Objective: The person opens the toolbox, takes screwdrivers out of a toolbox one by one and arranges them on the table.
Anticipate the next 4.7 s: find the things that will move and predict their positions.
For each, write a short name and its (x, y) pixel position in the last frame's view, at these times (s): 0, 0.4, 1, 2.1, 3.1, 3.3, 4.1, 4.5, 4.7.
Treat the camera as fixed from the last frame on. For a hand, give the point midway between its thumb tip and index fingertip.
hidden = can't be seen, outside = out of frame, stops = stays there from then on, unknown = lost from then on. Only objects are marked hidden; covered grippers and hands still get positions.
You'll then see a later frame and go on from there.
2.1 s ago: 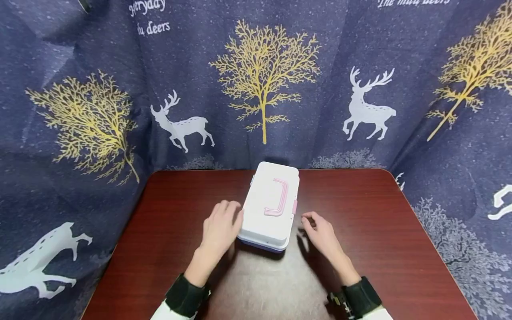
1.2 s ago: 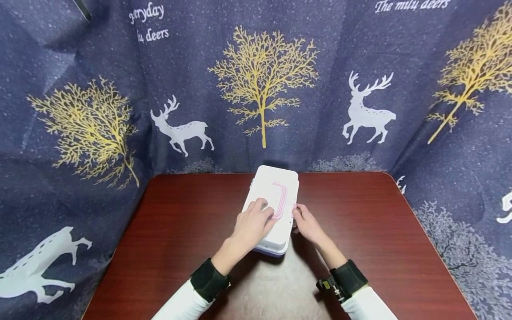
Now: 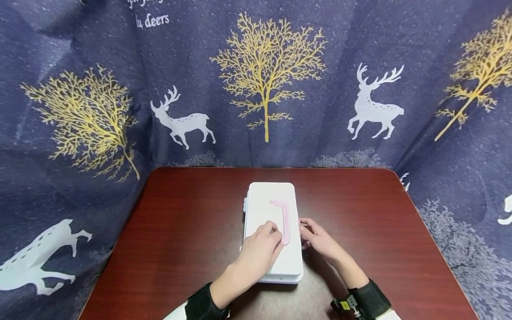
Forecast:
white and blue plastic toolbox: (272, 232) (273, 232) (274, 232) (274, 232) (269, 230) (269, 231) (267, 228) (264, 227) (262, 226)
yellow-handled screwdriver: hidden hidden hidden hidden hidden hidden (290, 241) (283, 237) (280, 236)
left hand: (282, 245) (285, 260) (286, 258) (286, 258) (267, 255) (263, 255) (251, 252) (233, 251) (226, 250)

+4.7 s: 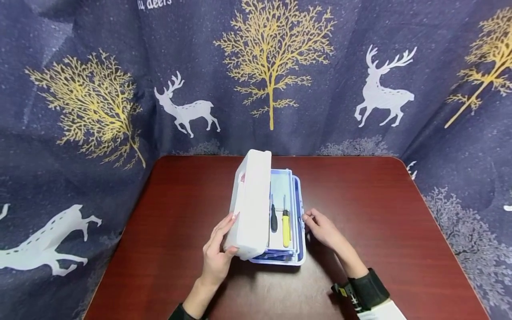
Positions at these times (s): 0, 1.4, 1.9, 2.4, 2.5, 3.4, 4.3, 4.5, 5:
white and blue plastic toolbox: (267, 213) (262, 214) (257, 215) (256, 215) (259, 214) (273, 205) stops
yellow-handled screwdriver: (286, 224) (272, 220) (253, 219) (244, 218) (246, 217) (256, 207) stops
screwdriver with long black handle: hidden (242, 220) (225, 218) (220, 217) (222, 216) (234, 206) stops
yellow-handled screwdriver: hidden (249, 215) (234, 214) (230, 214) (230, 212) (241, 203) stops
screwdriver with short black handle: (274, 216) (261, 213) (245, 211) (238, 211) (239, 209) (249, 199) (247, 203) stops
left hand: (232, 236) (208, 221) (194, 204) (197, 207) (199, 208) (221, 209) (220, 201) (224, 205) (225, 206)
right hand: (303, 220) (304, 221) (304, 221) (305, 220) (307, 219) (325, 206) (277, 196) (250, 206) (247, 208)

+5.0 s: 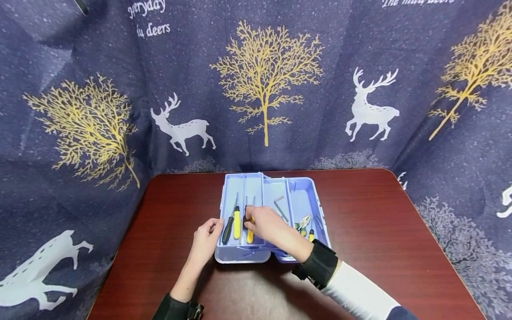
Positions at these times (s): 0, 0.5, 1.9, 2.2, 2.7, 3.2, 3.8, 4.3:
yellow-handled screwdriver: (251, 224) (251, 227) (254, 229) (280, 222) (342, 216) (353, 227) stops
right hand: (245, 224) (246, 224) (250, 228) (274, 221) (339, 214) (354, 224) (355, 229) (358, 229)

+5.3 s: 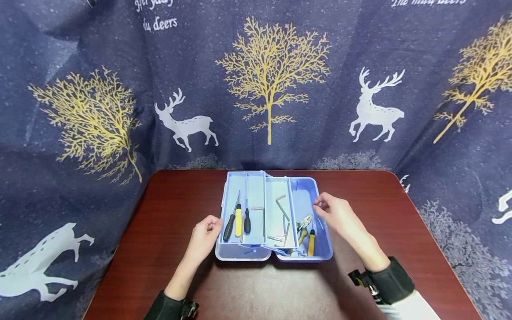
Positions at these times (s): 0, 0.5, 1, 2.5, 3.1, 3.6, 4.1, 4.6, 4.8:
screwdriver with long black handle: (231, 221) (231, 221) (229, 227) (248, 211) (302, 210) (343, 223) (365, 231) stops
right hand: (315, 207) (248, 207) (224, 224) (245, 214) (297, 210) (343, 220) (367, 227) (361, 229) (359, 230)

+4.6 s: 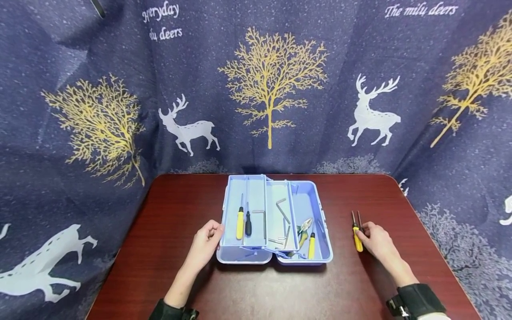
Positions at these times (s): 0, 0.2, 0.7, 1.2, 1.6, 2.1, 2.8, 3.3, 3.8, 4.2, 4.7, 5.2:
yellow-handled screwdriver: (240, 220) (240, 220) (240, 220) (240, 220) (240, 220) (240, 221) (235, 221) (237, 224) (245, 220) (262, 222) (293, 223) (344, 222)
right hand: (360, 231) (359, 232) (362, 227) (330, 206) (285, 197) (236, 218) (231, 225) (230, 228) (240, 225) (258, 224) (291, 224) (345, 224)

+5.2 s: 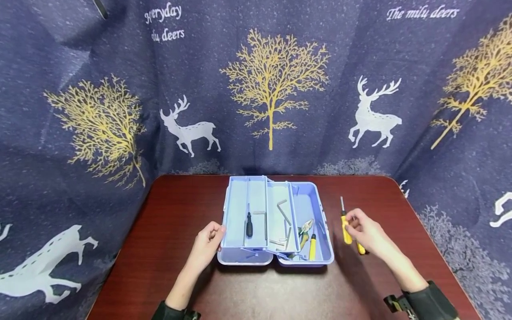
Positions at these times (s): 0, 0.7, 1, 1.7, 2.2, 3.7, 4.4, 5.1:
yellow-handled screwdriver: (345, 224) (371, 236) stops
right hand: (346, 225) (375, 237) (372, 237) (372, 235) (373, 236) (273, 212) (249, 226) (248, 227)

